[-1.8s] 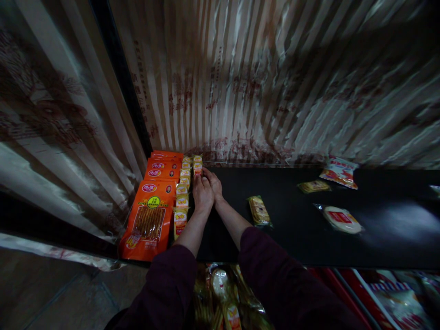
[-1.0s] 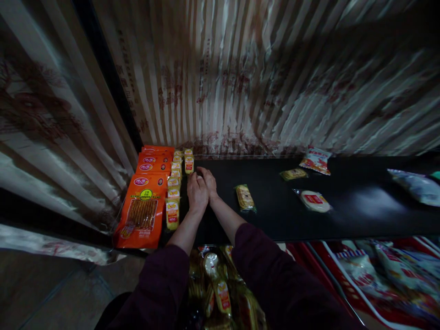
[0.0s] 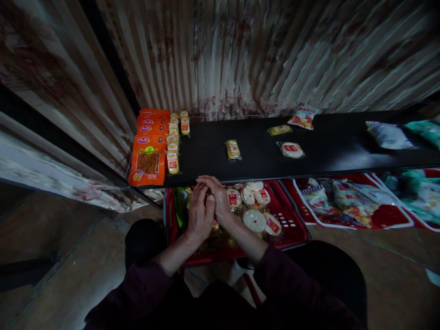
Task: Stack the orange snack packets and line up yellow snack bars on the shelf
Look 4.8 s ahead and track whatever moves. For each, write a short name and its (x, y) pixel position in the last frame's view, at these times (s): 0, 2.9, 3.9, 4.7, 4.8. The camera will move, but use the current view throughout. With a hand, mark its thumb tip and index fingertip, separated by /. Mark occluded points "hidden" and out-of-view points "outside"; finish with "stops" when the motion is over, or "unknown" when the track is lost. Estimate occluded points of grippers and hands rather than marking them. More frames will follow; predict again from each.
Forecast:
left hand: (210, 197)/(211, 186) (203, 207)/(204, 204) (201, 211)/(203, 202) (198, 200)/(202, 202) (197, 198)/(200, 201)

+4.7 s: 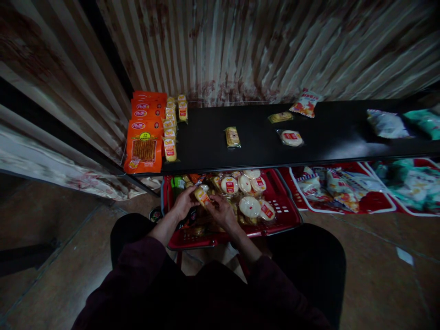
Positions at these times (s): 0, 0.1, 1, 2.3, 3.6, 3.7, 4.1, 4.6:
yellow snack bar with red label: (202, 197) (203, 196) (209, 188) (208, 169) (201, 171) (201, 171) (201, 170) (202, 167)
left hand: (197, 187)/(200, 189) (196, 185)/(198, 188) (204, 188)/(203, 185) (202, 170)/(201, 169) (198, 171)/(200, 170) (198, 170)/(203, 170) (198, 170)/(203, 170) (199, 170)/(204, 167)
right hand: (207, 202)/(208, 198) (208, 202)/(208, 199) (211, 195)/(213, 186) (213, 176)/(212, 172) (209, 182)/(206, 168) (209, 183)/(206, 168) (209, 181)/(205, 169) (209, 179)/(203, 170)

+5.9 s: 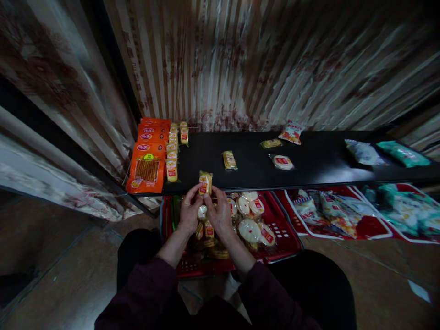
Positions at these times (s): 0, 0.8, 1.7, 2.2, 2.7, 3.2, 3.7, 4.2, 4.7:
yellow snack bar with red label: (205, 183) (203, 176) (197, 162) (195, 154) (193, 148) (190, 144) (188, 142) stops
left hand: (206, 195)/(201, 186) (200, 189)/(198, 182) (191, 175)/(193, 167) (191, 169)/(193, 160) (190, 159)/(190, 152) (190, 153)/(190, 148) (189, 149)/(189, 146) stops
right hand: (208, 194)/(209, 188) (209, 184)/(207, 177) (202, 169)/(199, 163) (199, 162)/(196, 156) (196, 156)/(194, 151) (193, 151)/(192, 147) (191, 150)/(190, 144) stops

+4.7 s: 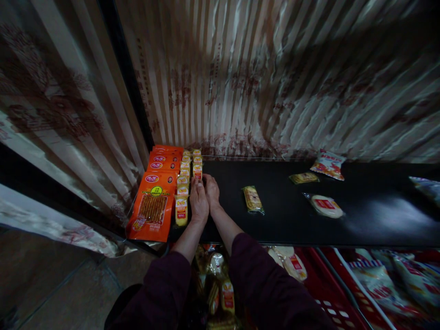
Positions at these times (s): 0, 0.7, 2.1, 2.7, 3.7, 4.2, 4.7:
left hand: (199, 183)/(199, 178) (198, 183)/(200, 176) (199, 184)/(201, 176) (202, 190)/(205, 182) (216, 274)/(219, 254) (214, 284)/(218, 277) (202, 266)/(203, 262)
right hand: (201, 182)/(201, 177) (201, 182)/(201, 178) (203, 182)/(202, 180) (205, 189)/(202, 185) (217, 260)/(208, 244) (218, 286)/(211, 268) (214, 277)/(208, 265)

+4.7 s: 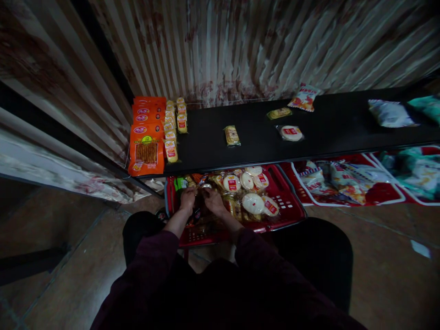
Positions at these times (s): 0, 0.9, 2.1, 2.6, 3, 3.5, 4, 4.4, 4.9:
yellow snack bar with red label: hidden (212, 202) (216, 195) (213, 195) (213, 192) (214, 189) (216, 184) stops
left hand: (196, 190)/(197, 189) (207, 201)/(212, 198) (208, 198)/(211, 187) (212, 203)/(210, 189) (212, 201)/(209, 185) (217, 193)/(213, 182) (218, 192)/(212, 180) (217, 192)/(214, 180) (213, 189)/(211, 180)
right hand: (206, 196)/(201, 190) (219, 199)/(214, 196) unknown

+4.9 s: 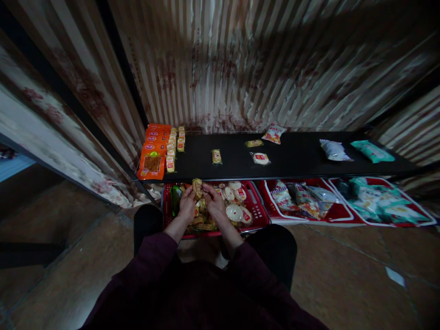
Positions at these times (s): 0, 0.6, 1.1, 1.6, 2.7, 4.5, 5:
yellow snack bar with red label: (198, 188) (198, 188) (199, 188) (199, 188) (199, 187) (194, 168) (187, 155)
left hand: (197, 191)/(197, 185) (197, 192)/(197, 187) (196, 191)/(194, 181) (197, 189)/(196, 184) (193, 186)/(196, 180) (191, 175)/(191, 170) (188, 162)/(187, 157)
right hand: (204, 193)/(202, 185) (205, 193)/(203, 184) (206, 193)/(204, 185) (206, 192)/(202, 184) (199, 194)/(200, 188) (196, 175)/(196, 171) (190, 161)/(190, 158)

